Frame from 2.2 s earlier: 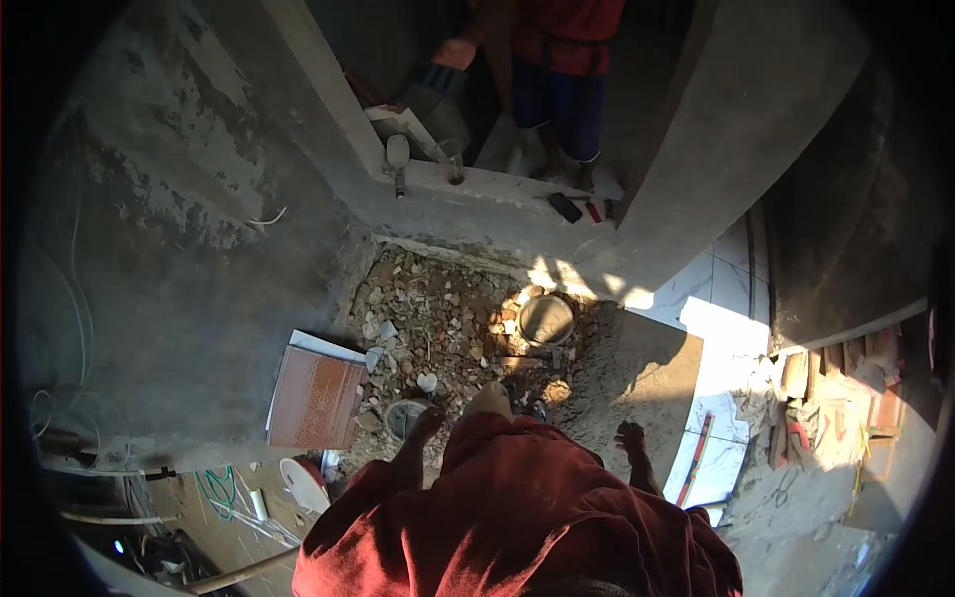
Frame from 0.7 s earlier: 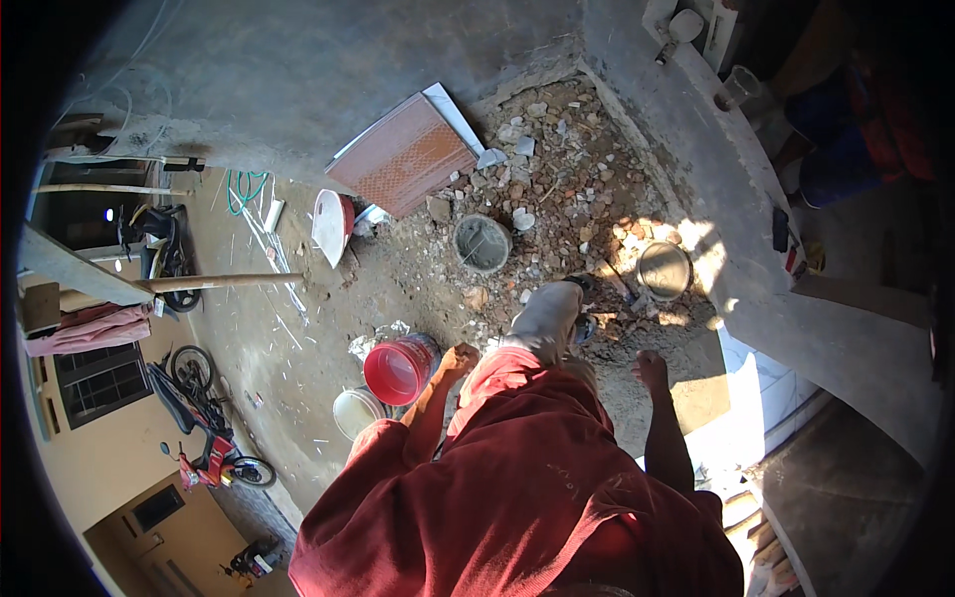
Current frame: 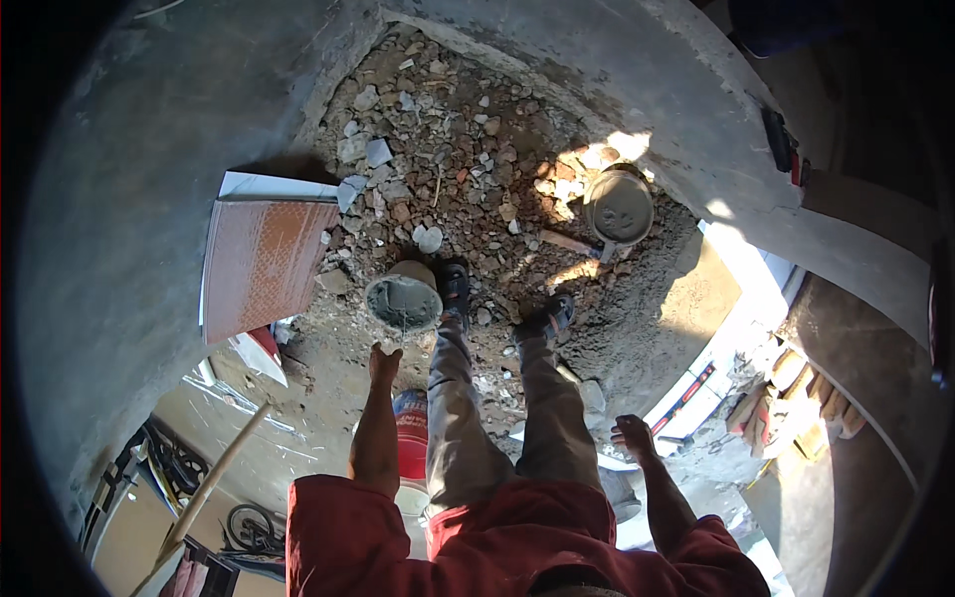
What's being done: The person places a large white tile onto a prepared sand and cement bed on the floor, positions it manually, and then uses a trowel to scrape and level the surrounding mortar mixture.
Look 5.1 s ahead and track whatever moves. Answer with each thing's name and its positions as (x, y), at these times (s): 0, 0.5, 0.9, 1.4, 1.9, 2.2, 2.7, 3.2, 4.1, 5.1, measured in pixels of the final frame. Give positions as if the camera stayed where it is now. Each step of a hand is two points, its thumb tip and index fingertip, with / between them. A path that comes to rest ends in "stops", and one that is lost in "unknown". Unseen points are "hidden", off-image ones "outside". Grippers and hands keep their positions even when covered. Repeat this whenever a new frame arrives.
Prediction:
small dark cement bucket: (403, 298) (405, 288) (402, 210) (429, 154) (423, 138) stops
large white marble-pattern tile: (266, 266) (266, 266) (266, 266) (266, 266) (266, 266) (266, 266) (257, 270) (269, 285) (322, 297) (383, 332)
left hand: (402, 349)/(378, 341) (400, 306)/(400, 313) (401, 220)/(406, 218) (427, 166)/(417, 154) (256, 321)/(256, 323) (212, 342)/(214, 345) (217, 344)/(222, 344) (227, 367)/(234, 365) (275, 371)/(284, 388) (264, 338)/(262, 341)
right hand: (619, 419)/(616, 419) (586, 437)/(584, 439) (595, 387)/(593, 388) (590, 324)/(587, 326) (420, 234)/(424, 229) (258, 204)/(260, 186) (231, 212)/(234, 192) (240, 215)/(249, 203) (320, 242)/(328, 243) (468, 357)/(484, 358)

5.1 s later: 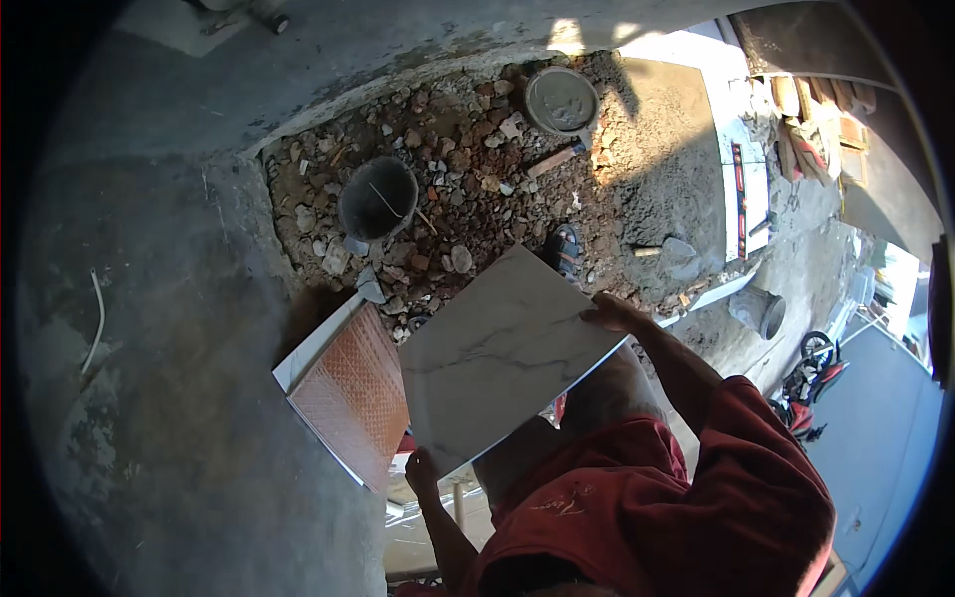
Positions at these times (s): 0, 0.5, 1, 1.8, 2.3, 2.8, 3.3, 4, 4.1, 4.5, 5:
large white marble-pattern tile: (500, 358) (570, 291) (630, 262) (655, 182) (659, 149) (651, 121) (655, 126) (649, 120) stops
left hand: (425, 449)/(423, 452) (499, 296)/(482, 304) (612, 173)/(592, 175) (682, 95)/(670, 94) (668, 80)/(659, 80) (622, 64)/(625, 64) (625, 64)/(626, 65) (615, 71)/(616, 65) (612, 68)/(612, 66) (605, 69)/(604, 67) (603, 68)/(601, 64)
right hand: (578, 316)/(588, 305) (674, 314)/(671, 320) (710, 351)/(696, 366) (698, 280)/(689, 287) (704, 230)/(691, 236) (682, 198)/(672, 201) (674, 193)/(666, 195) (667, 185)/(660, 186) (666, 184)/(660, 187) (661, 185)/(658, 191) (675, 184)/(678, 187)

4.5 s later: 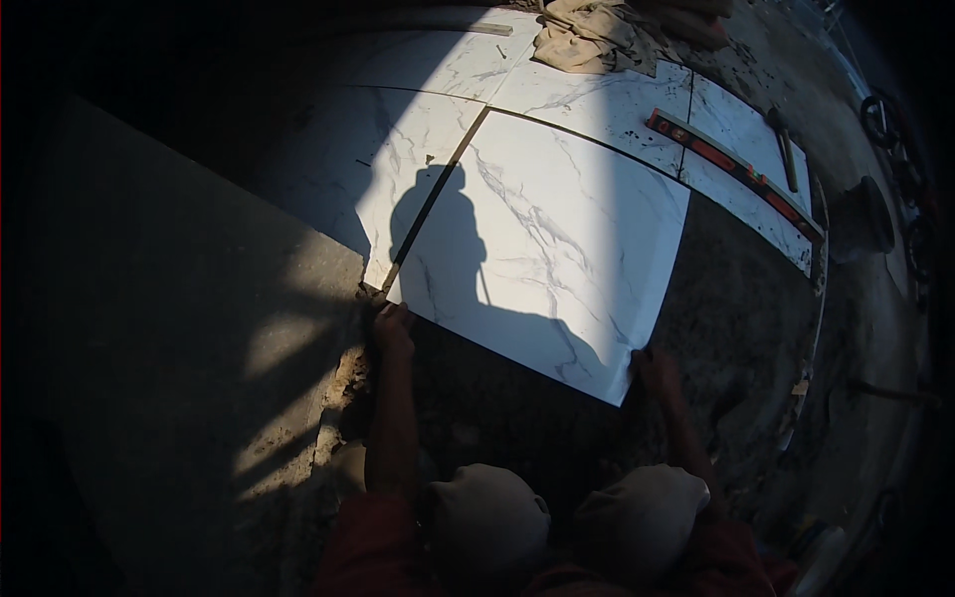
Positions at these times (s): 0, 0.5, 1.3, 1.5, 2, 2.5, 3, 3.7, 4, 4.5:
left hand: (405, 305)/(402, 301) (403, 305)/(396, 302) (393, 303)/(387, 303) (395, 301)/(388, 297) (386, 303)/(380, 297) (392, 300)/(390, 302) (386, 295)/(386, 298) (371, 295)/(373, 296) (380, 306)/(380, 310) (590, 338)/(603, 322)
right hand: (638, 353)/(644, 356) (656, 307)/(664, 296) (653, 298)/(657, 291) (655, 296)/(660, 288) (649, 294)/(653, 288) (646, 299)/(649, 291) (644, 291)/(648, 285) (638, 289)/(636, 285) (629, 296)/(629, 290) (609, 482)/(600, 472)

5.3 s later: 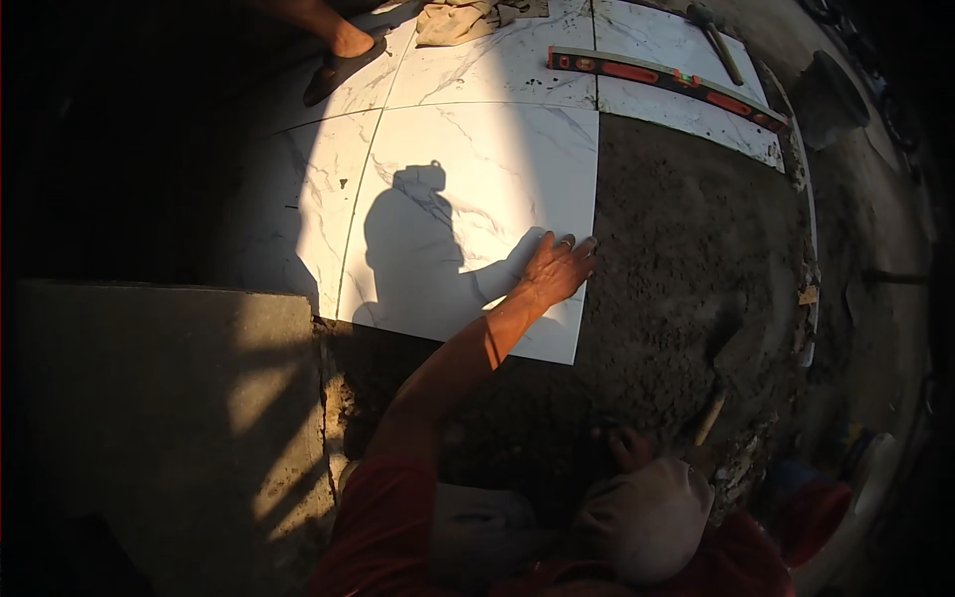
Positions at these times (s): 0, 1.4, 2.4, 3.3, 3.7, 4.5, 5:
wooden-handled hammer: hidden hidden (468, 479) (452, 476) (490, 458) (507, 421) (610, 407)
left hand: (587, 273)/(589, 263) (588, 259)/(588, 248) (406, 430)/(407, 419) (467, 578)/(459, 568) (463, 537)/(452, 524) (496, 453)/(489, 421) (568, 434)/(571, 401)
right hand: (612, 439)/(611, 434) (654, 485)/(652, 480) (544, 382)/(544, 375) (487, 440)/(485, 436) (495, 445)/(494, 440) (548, 373)/(509, 379) (684, 372)/(630, 359)

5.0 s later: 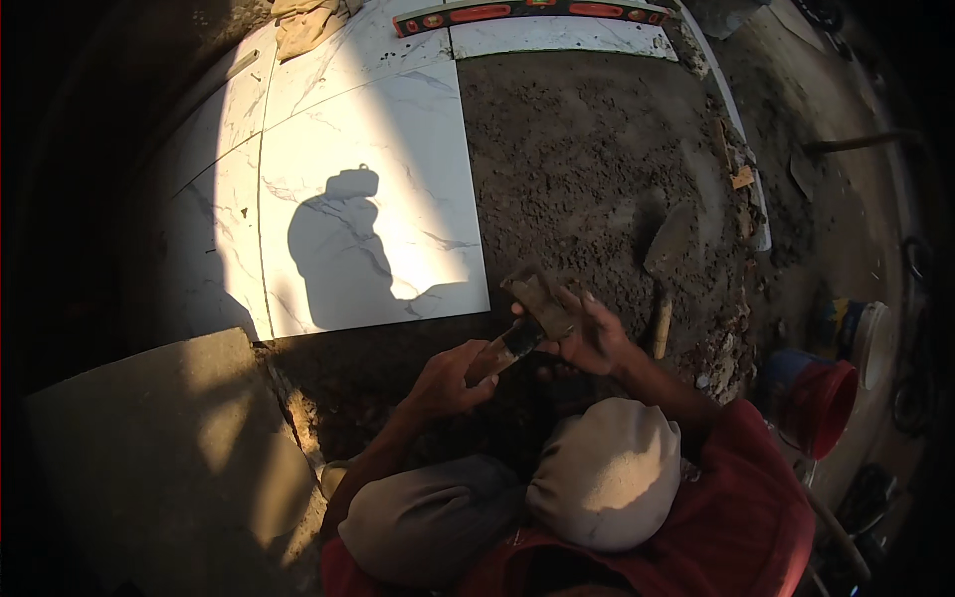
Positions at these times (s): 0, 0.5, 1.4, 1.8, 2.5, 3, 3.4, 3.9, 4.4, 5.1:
wooden-handled hammer: (510, 343) (534, 346) (458, 337) (482, 335) (485, 332) (491, 326) (499, 338) (511, 351) (499, 346) (490, 326)
wooden-handled mortar trowel: (666, 272) (666, 272) (666, 272) (688, 283) (723, 179) (719, 200) (658, 208) (736, 217) (652, 240) (697, 335)
left hand: (495, 383)/(491, 349) (516, 379)/(511, 337) (492, 357)/(477, 328) (499, 358)/(479, 335) (498, 357)/(478, 338) (498, 353)/(479, 336) (499, 365)/(482, 343) (509, 371)/(495, 349) (508, 371)/(492, 348) (513, 349)/(489, 334)
right hand: (594, 284)/(533, 288) (652, 264)/(604, 256) (668, 303)/(685, 278) (696, 277)/(691, 261) (701, 149)/(688, 120) (668, 178)/(657, 151) (647, 199)/(639, 175) (674, 206)/(670, 188) (631, 234)/(624, 212) (686, 349)/(716, 321)

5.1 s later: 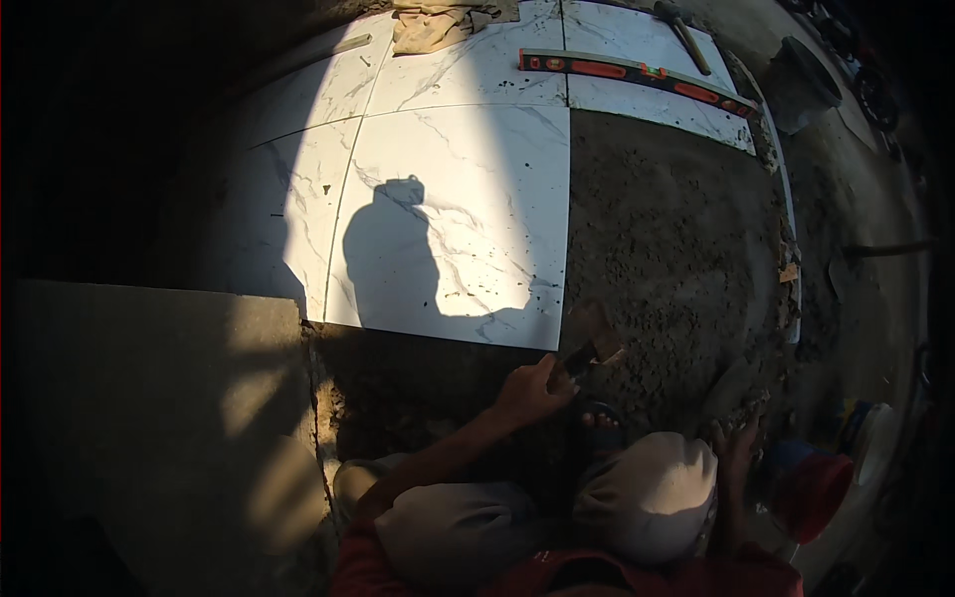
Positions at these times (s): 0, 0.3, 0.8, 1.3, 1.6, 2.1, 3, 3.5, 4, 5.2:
wooden-handled hammer: (570, 363) (569, 358) (665, 203) (653, 204) (655, 209) (656, 217) (640, 261) (462, 334) (376, 404) (361, 391)
left hand: (577, 389)/(557, 370) (579, 371)/(565, 344) (478, 243)/(464, 199) (468, 254)/(453, 208) (467, 255)/(455, 208) (463, 256)/(451, 209) (469, 254)/(456, 208) (402, 277)/(397, 257) (275, 398)/(275, 374) (271, 381)/(266, 352)
right hand: (718, 418)/(747, 398) (636, 331)/(623, 297) (720, 221)/(718, 202) (713, 206)/(708, 204) (719, 209)/(714, 206) (720, 217)/(713, 211) (710, 265)/(702, 245) (522, 423)/(455, 406) (412, 475)/(378, 472) (378, 471)/(365, 460)

